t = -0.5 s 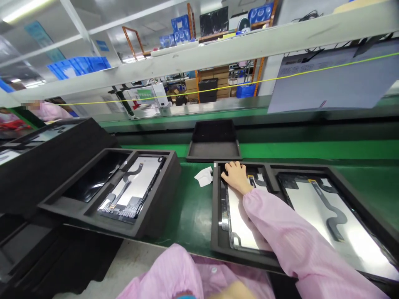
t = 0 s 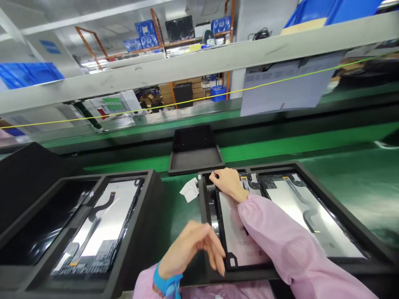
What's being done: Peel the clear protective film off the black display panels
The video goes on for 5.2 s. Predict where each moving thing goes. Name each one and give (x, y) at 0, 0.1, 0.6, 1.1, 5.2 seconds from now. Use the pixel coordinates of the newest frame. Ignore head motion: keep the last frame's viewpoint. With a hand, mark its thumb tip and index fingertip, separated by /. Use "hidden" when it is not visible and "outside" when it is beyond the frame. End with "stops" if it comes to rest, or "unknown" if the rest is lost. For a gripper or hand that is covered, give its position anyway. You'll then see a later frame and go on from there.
black display panel: (243, 224) (244, 222) (214, 226) (235, 232) (222, 221)
left hand: (213, 220)/(226, 251) (225, 244)/(263, 275) (205, 230)/(197, 202) (215, 256)/(208, 212) (178, 202)/(176, 185)
right hand: (212, 172)/(216, 179) (216, 161)/(220, 172) (229, 207)/(231, 210) (236, 160)/(236, 158) (227, 184)/(236, 188)

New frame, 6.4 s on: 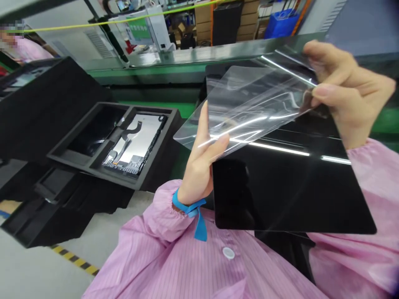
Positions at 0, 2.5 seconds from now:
black display panel: (284, 154) (65, 143)
black foam tray: (228, 75) (152, 109)
left hand: (227, 132)/(219, 97) (73, 119)/(66, 116)
right hand: (314, 91)/(314, 105) (209, 96)/(207, 94)

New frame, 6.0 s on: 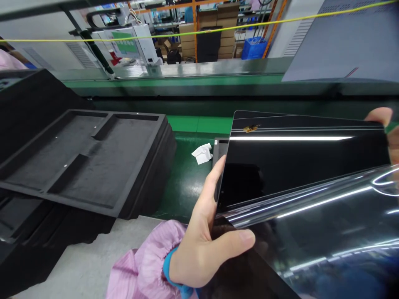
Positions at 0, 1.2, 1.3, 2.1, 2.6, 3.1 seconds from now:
black display panel: (305, 208) (227, 192) (238, 199) (237, 186) (257, 184) (263, 181)
left hand: (258, 238)/(232, 154) (203, 192)/(184, 161) unknown

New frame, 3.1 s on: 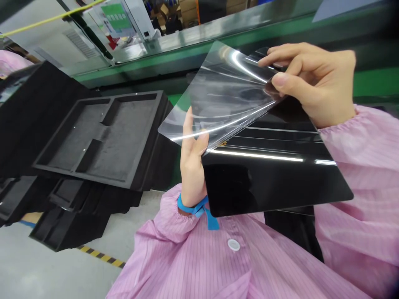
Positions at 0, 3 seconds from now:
black display panel: (268, 145) (121, 142)
left hand: (206, 129)/(196, 103) (246, 155)/(232, 122)
right hand: (270, 79)/(282, 96) (225, 210)/(236, 203)

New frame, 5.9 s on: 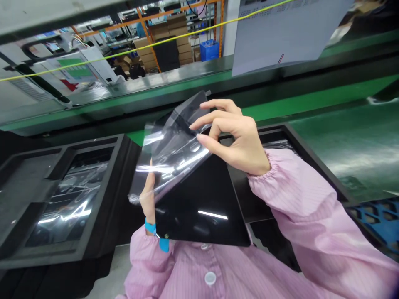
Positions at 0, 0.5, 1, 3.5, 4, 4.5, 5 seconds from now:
black display panel: (196, 187) (206, 186) (210, 184) outside outside outside outside
black display panel: (281, 143) (281, 143) (281, 143) (281, 143) (281, 143) (277, 168) hidden
left hand: (155, 172)/(155, 158) (165, 172)/(161, 161) (158, 169)/(157, 162) outside outside (176, 238)/(188, 213) (248, 199)/(235, 161)
right hand: (197, 138)/(217, 148) (209, 123)/(224, 138) (210, 117)/(225, 131) unknown

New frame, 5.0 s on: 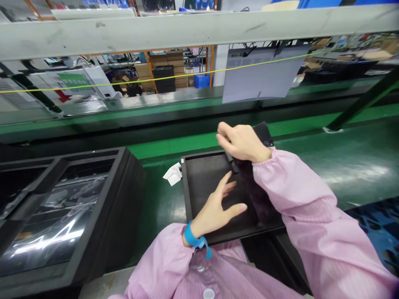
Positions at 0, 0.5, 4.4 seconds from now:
black display panel: (259, 183) (210, 184) (195, 212)
left hand: (244, 208)/(231, 174) (197, 199)/(186, 174) (169, 211)/(155, 178)
right hand: (220, 135)/(222, 135) (237, 113)/(225, 123) (218, 243)/(223, 242)

